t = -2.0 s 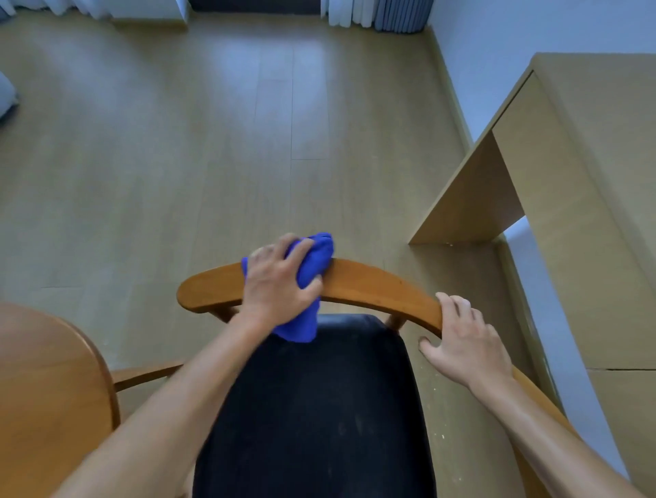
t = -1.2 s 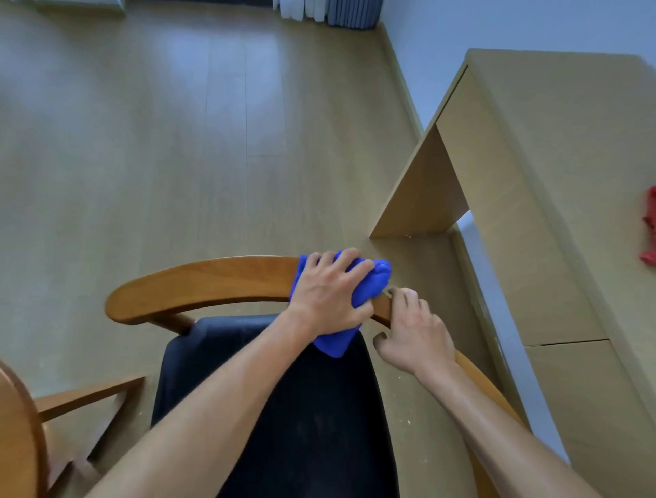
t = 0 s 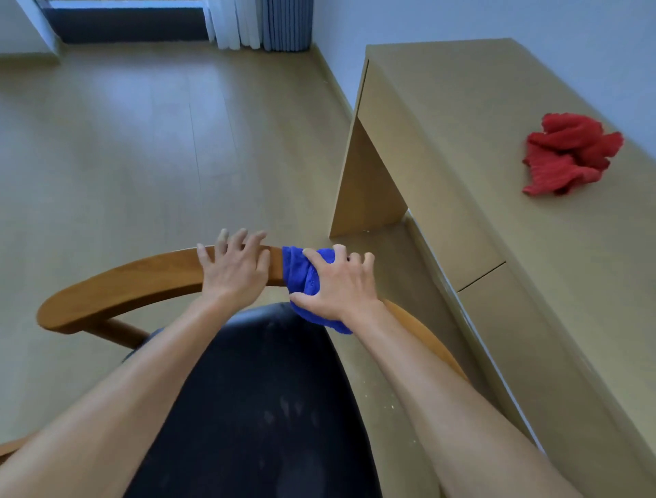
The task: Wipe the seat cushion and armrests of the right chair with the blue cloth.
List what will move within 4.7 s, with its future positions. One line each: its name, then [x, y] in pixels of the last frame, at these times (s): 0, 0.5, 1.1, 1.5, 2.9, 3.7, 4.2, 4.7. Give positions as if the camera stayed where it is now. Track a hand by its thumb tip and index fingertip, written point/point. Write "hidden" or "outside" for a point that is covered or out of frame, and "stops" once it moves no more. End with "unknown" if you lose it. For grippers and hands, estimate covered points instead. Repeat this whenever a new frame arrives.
blue cloth: [313, 284] [400, 344] [445, 399] [461, 443] outside outside outside outside
left hand: [258, 249]/[259, 229] [264, 262]/[256, 235] [306, 273]/[287, 243] [461, 350]/[450, 330] outside outside outside outside
right hand: [293, 291]/[310, 247] [392, 336]/[408, 308] [425, 399]/[462, 362] [440, 420]/[484, 391] outside outside outside outside

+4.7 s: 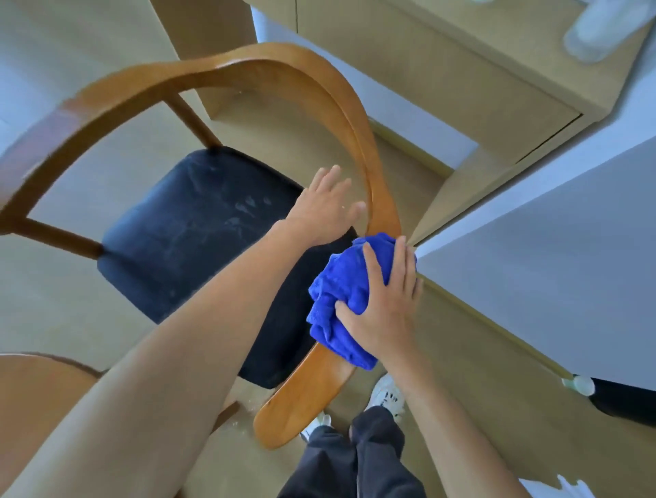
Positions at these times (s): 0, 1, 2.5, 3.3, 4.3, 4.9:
blue cloth: [354, 296] [81, 108] hidden [233, 230] [268, 230] [243, 213]
left hand: [362, 202]/[347, 177] [1, 46]/outside unknown
right hand: [341, 298]/[369, 244] outside unknown

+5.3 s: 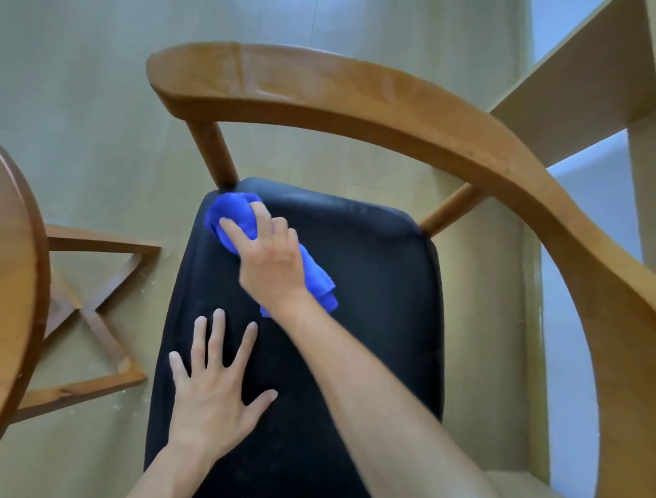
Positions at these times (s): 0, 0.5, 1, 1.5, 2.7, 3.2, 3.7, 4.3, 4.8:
blue cloth: [266, 252] [306, 228] [285, 243] [243, 245] [250, 445] [245, 438] [255, 358] [294, 384] [292, 389]
left hand: [274, 389]/[246, 331] [273, 403]/[249, 331] [269, 406]/[246, 337] outside/[224, 443] [250, 472]/[269, 425] [231, 468]/[260, 429] [241, 389]/[251, 344] [299, 358]/[294, 310] [197, 388]/[217, 349]
right hand: [258, 260]/[234, 230] [304, 222]/[305, 182] [279, 247]/[265, 209] [240, 243]/[214, 209] [335, 352]/[339, 310] [335, 349]/[338, 307] [336, 349]/[339, 307] [301, 365]/[297, 325] [293, 411]/[264, 372]

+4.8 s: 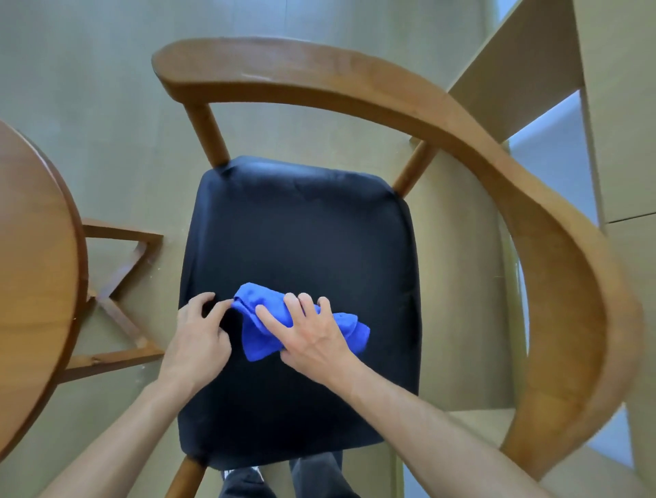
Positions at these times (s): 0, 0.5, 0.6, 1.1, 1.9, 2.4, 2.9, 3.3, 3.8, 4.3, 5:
blue cloth: [292, 323] [401, 253] [412, 244] [368, 402] hidden hidden hidden hidden hidden hidden hidden
left hand: [214, 328]/[227, 299] [270, 358]/[254, 293] stops
right hand: [294, 341]/[268, 311] [414, 256]/[408, 226] [420, 240]/[420, 214] [383, 402]/[367, 385] unknown

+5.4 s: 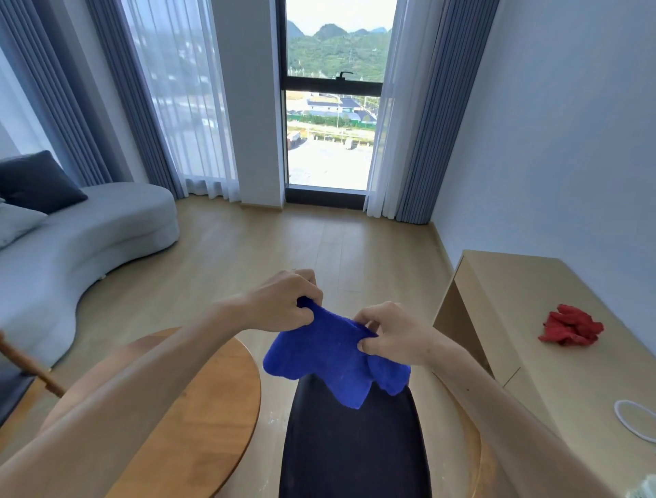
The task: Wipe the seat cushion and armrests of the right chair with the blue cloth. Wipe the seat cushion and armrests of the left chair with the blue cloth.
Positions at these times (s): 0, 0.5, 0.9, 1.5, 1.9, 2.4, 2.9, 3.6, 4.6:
blue cloth: [336, 351] [327, 358] [317, 362] [329, 355] [328, 332] [325, 333] [318, 342] [330, 335] [186, 432]
left hand: [297, 310]/[305, 319] [305, 314]/[299, 312] [297, 318]/[287, 311] [291, 318]/[272, 317] [293, 302]/[275, 305] [287, 293]/[288, 294] [301, 292]/[301, 297] [324, 375]/[325, 322] [171, 388]/[169, 361]
right hand: [364, 342]/[351, 335] [353, 338]/[341, 334] [346, 352]/[339, 343] [359, 339]/[361, 337] [366, 302]/[360, 303] [346, 293]/[340, 297] [315, 291]/[329, 309] [350, 294]/[323, 275] [206, 423]/[183, 360]

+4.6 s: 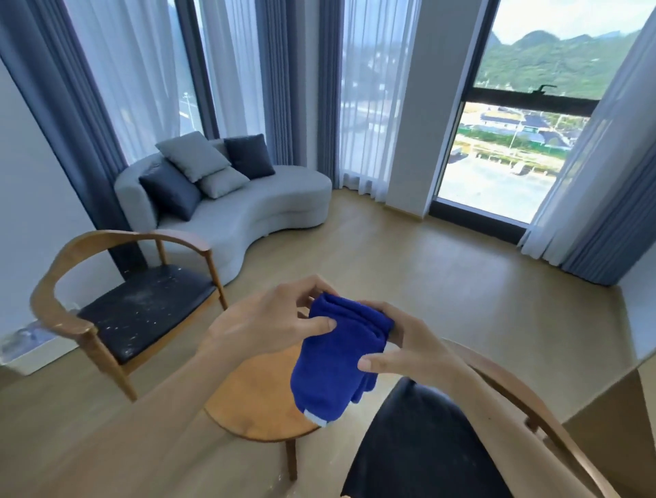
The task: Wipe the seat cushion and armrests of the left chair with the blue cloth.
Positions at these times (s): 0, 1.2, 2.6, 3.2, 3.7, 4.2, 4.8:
blue cloth: [338, 357] [11, 284] outside [58, 200] [76, 209] [129, 251] [181, 260]
left hand: [337, 321]/[341, 300] [5, 282]/outside [2, 217]/[3, 203] [61, 198]/[66, 189] [81, 202]/[84, 196] [131, 227]/[140, 225] [146, 241]/[153, 225]
right hand: [354, 358]/[348, 305] [22, 271]/outside [4, 214]/[11, 202] [62, 200]/[69, 191] [71, 215]/[89, 211] [128, 253]/[132, 249] [177, 265]/[185, 261]

